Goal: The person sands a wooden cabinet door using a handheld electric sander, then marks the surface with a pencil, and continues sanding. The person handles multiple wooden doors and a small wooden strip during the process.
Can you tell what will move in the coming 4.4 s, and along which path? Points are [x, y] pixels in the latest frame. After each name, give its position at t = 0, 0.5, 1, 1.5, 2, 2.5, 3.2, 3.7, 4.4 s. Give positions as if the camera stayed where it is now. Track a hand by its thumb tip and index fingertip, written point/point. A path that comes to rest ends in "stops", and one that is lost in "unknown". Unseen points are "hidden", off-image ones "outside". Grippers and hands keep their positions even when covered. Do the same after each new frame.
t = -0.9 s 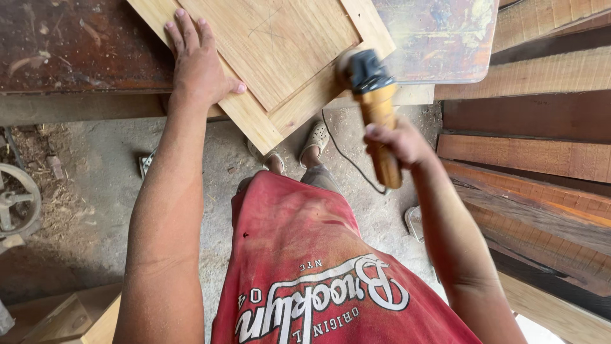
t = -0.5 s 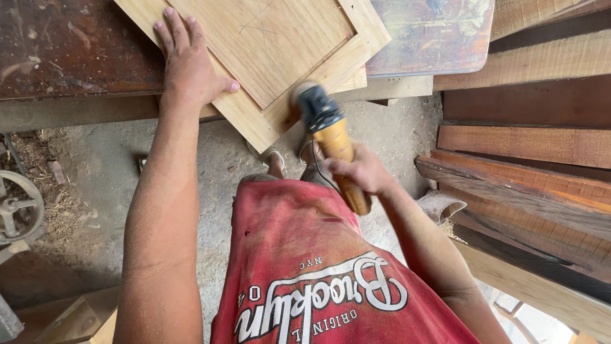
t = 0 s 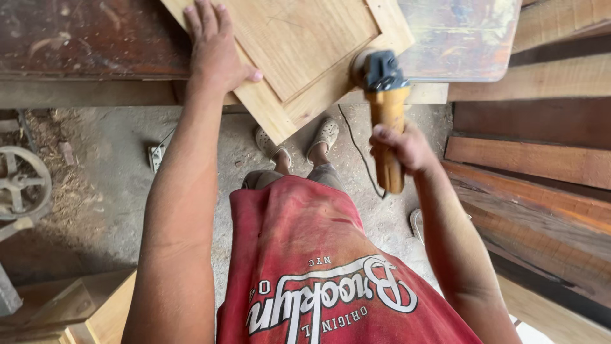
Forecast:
yellow and black electric sander: [387, 113] [345, 138] [320, 144] [317, 140] [335, 136] [365, 106] [379, 82] [383, 81] [443, 133]
light wooden panel cabinet door: [288, 31] [298, 23] [300, 24] [304, 21] [299, 21] [281, 11] outside outside [305, 37]
left hand: [260, 76]/outside [256, 58]/[220, 6] [245, 54]/[217, 10] [245, 59]/[222, 21] [241, 49]/[220, 17] [266, 49]/[225, 3] [261, 63]/[227, 32] [267, 105]/[206, 92] [216, 105]/[194, 43]
right hand: [374, 130]/[375, 128] [336, 165]/[339, 153] [317, 172]/[319, 156] [320, 165]/[319, 151] [332, 163]/[333, 151] [358, 126]/[361, 121] [381, 106]/[376, 95] [385, 101]/[381, 91] [432, 156]/[422, 144]

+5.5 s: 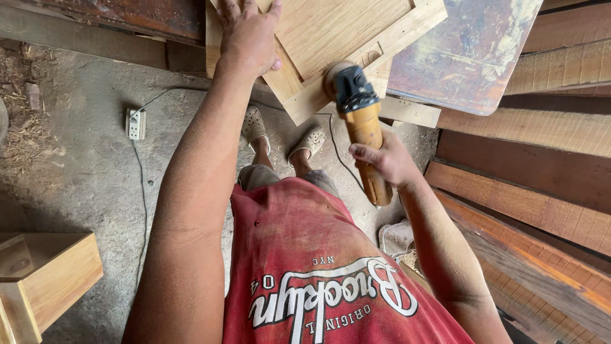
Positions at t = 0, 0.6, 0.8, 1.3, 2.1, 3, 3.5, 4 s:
yellow and black electric sander: [363, 126] [350, 128] [374, 118] [317, 141] [340, 141] [332, 140] [347, 162] [380, 138]
light wooden panel cabinet door: [325, 19] [330, 10] [324, 13] [322, 16] [321, 16] [333, 12] [343, 15] [327, 13]
left hand: [280, 66]/outside [275, 52]/outside [272, 51]/outside [257, 26]/outside [252, 32]/outside [267, 46]/outside [296, 68]/outside [289, 74]/outside
right hand: [352, 152]/[357, 143] [345, 152]/[345, 140] [362, 140]/[364, 134] [311, 167]/[313, 151] [330, 166]/[335, 154] [324, 166]/[326, 148] [339, 184]/[342, 171] [367, 159]/[368, 152]

